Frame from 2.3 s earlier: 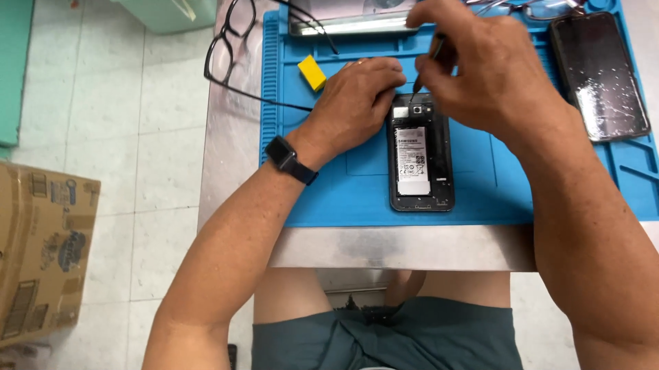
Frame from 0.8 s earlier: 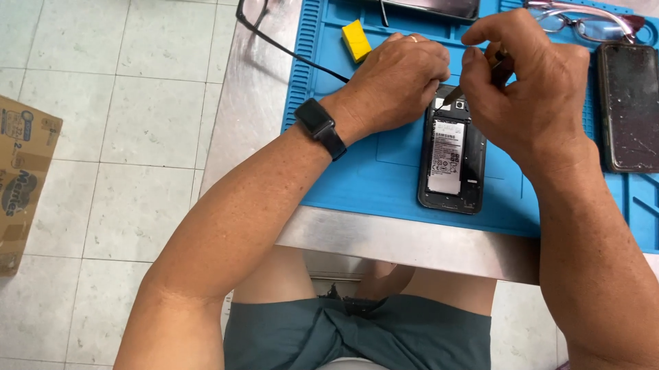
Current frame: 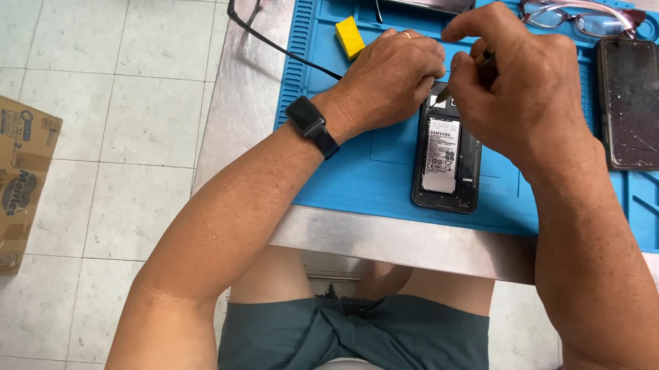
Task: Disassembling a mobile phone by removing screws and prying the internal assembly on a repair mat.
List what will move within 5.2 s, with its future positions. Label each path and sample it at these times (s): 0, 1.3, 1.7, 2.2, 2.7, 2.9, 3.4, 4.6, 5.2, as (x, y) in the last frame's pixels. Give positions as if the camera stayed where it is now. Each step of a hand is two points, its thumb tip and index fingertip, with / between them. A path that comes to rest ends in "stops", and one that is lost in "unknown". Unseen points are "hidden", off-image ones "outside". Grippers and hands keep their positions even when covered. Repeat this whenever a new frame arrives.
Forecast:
gold and black precision screwdriver: (476, 68) (469, 65) (476, 65) (481, 55) (478, 57) (475, 55) (472, 66) hidden (440, 90)
left hand: (433, 70)/(426, 87) (431, 73)/(432, 82) (432, 69)/(427, 83) (432, 68)/(430, 78) (416, 63)/(442, 64) (414, 66)/(442, 64) (408, 77)/(435, 71) (420, 86)/(436, 94) (412, 92)/(404, 115)
right hand: (470, 59)/(454, 37) (474, 66)/(450, 13) (458, 50)/(468, 15) (479, 39)/(494, 33) (479, 48)/outside (446, 48)/outside (453, 66)/outside (437, 78)/(433, 35) (437, 76)/(424, 61)

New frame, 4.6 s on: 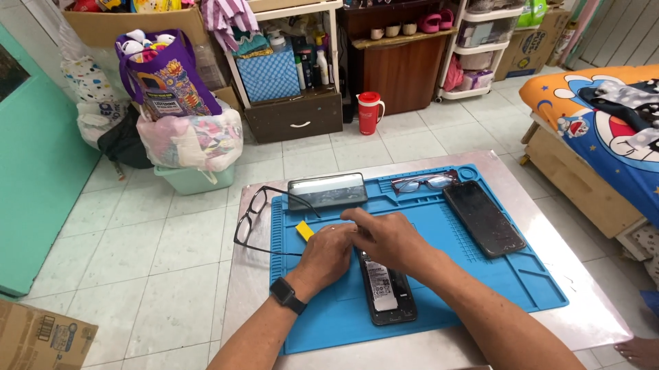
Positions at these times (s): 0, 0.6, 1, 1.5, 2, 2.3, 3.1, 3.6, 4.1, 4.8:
gold and black precision screwdriver: hidden (353, 240) (354, 244) hidden hidden hidden (361, 243) (360, 227) (361, 229) (358, 232)
left hand: (350, 238)/(361, 240) (350, 241)/(351, 255) (343, 244)/(343, 253) (350, 239)/(360, 241) (353, 241)/(358, 242) (350, 242)/(355, 246) (349, 243)/(349, 250) (346, 239)/(348, 244) (343, 240)/(356, 243) (342, 245)/(359, 235)
right hand: (355, 233)/(343, 215) (349, 234)/(339, 229) (351, 239)/(329, 224) (350, 235)/(337, 218) (352, 240)/(333, 220) (354, 247)/(329, 224) (356, 242)/(330, 220) (362, 233)/(344, 205) (355, 232)/(345, 213) (346, 237)/(339, 217)

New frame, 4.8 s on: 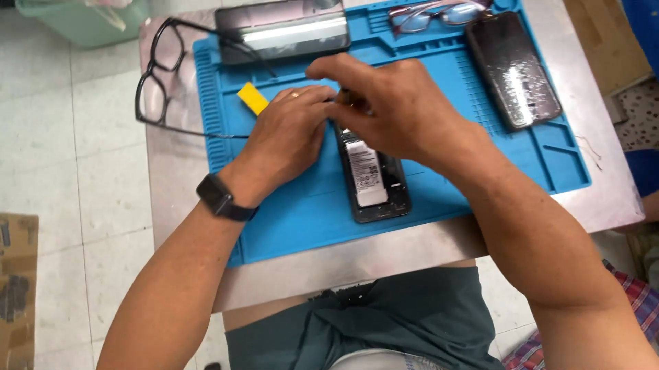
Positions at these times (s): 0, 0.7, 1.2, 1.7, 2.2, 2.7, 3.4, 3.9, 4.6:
gold and black precision screwdriver: (345, 101) (344, 95) (349, 91) (354, 87) (351, 91) (356, 93) (356, 105) (361, 97) (362, 102)
right hand: (325, 108)/(313, 74) (329, 102)/(313, 68) (334, 91)/(324, 60) (336, 89)/(325, 53) (343, 90)/(327, 60) (346, 95)/(328, 64) (364, 106)/(327, 72) (360, 99)/(337, 54) (348, 102)/(340, 69)

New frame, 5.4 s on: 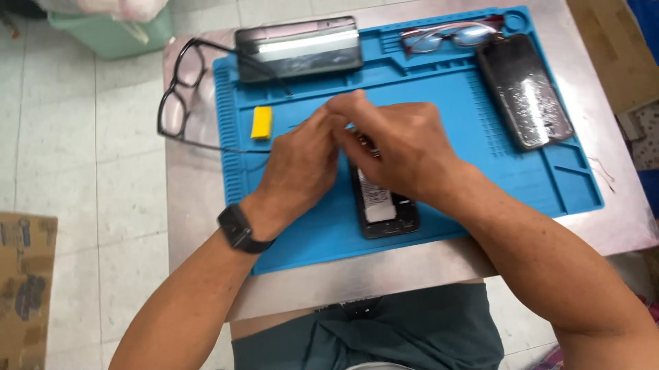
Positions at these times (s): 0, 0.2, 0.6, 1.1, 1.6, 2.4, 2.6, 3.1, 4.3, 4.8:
gold and black precision screwdriver: (360, 139) (365, 144) (364, 139) (371, 118) (364, 119) (369, 120) (376, 118) (375, 119) (382, 109) (425, 46)
left hand: (335, 133)/(353, 109) (323, 125)/(352, 92) (308, 124)/(335, 104) (322, 137)/(346, 125) (327, 137)/(343, 136) (327, 138)/(344, 137) (330, 136)/(342, 140) (328, 138)/(344, 138) (331, 136)/(343, 139) (328, 132)/(340, 132)
right hand: (339, 124)/(329, 110) (335, 127)/(336, 106) (344, 121)/(333, 104) (352, 117)/(346, 90) (360, 124)/(344, 90) (372, 116)/(340, 79) (357, 110)/(359, 86) (381, 118)/(353, 85) (395, 98)/(371, 65) (437, 17)/(445, 31)

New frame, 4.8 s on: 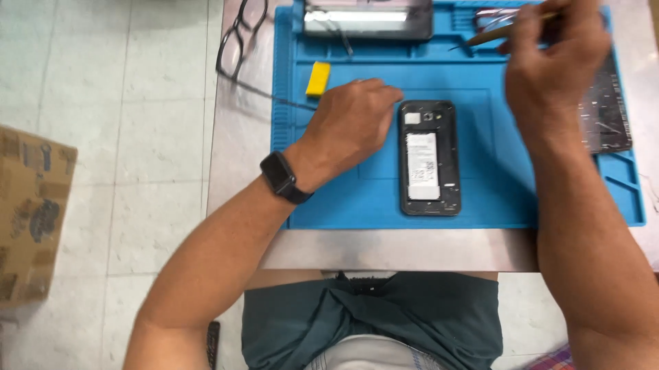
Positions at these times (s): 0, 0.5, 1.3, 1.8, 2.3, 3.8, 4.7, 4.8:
gold and black precision screwdriver: (507, 31) (521, 28) (543, 20) (473, 77) (465, 76) (441, 85) (446, 76) (448, 80)
left hand: (385, 105)/(396, 107) (457, 55)/(454, 36) (437, 35)/(440, 35) (404, 90)/(412, 87) (407, 90)/(411, 96) (404, 89)/(404, 102) stops
right hand: (529, 0)/(534, 17) (527, 5)/outside outside/(561, 8) (486, 45)/(479, 22) (472, 44)/(467, 25) (441, 51)/(430, 36) (435, 61)/(424, 24) (445, 54)/(427, 23)

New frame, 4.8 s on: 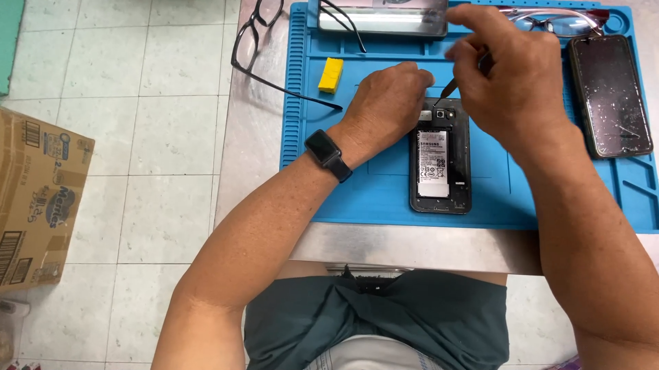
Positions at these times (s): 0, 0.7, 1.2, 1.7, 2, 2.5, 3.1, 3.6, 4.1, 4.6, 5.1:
gold and black precision screwdriver: (464, 75) (464, 72) (468, 68) (471, 71) (469, 70) (479, 63) (480, 65) (481, 65) (525, 28) (529, 34) (542, 25)
left hand: (415, 89)/(421, 97) (416, 95)/(427, 86) (415, 93)/(425, 92) (417, 94)/(426, 93) (414, 93)/(426, 92) (417, 93)/(422, 95) (417, 92)/(422, 96) (419, 92)/(424, 93) (425, 76)/(418, 92) (466, 54)/(468, 42) (446, 44)/(450, 42)
right hand: (463, 49)/(446, 17) (470, 63)/(444, 25) (454, 57)/(460, 20) (480, 72)/(456, 31) (477, 76)/(448, 30) (459, 59)/(473, 20) (461, 58)/(474, 20) (465, 52)/(479, 16) (518, 0)/outside (517, 8)/outside (530, 2)/outside

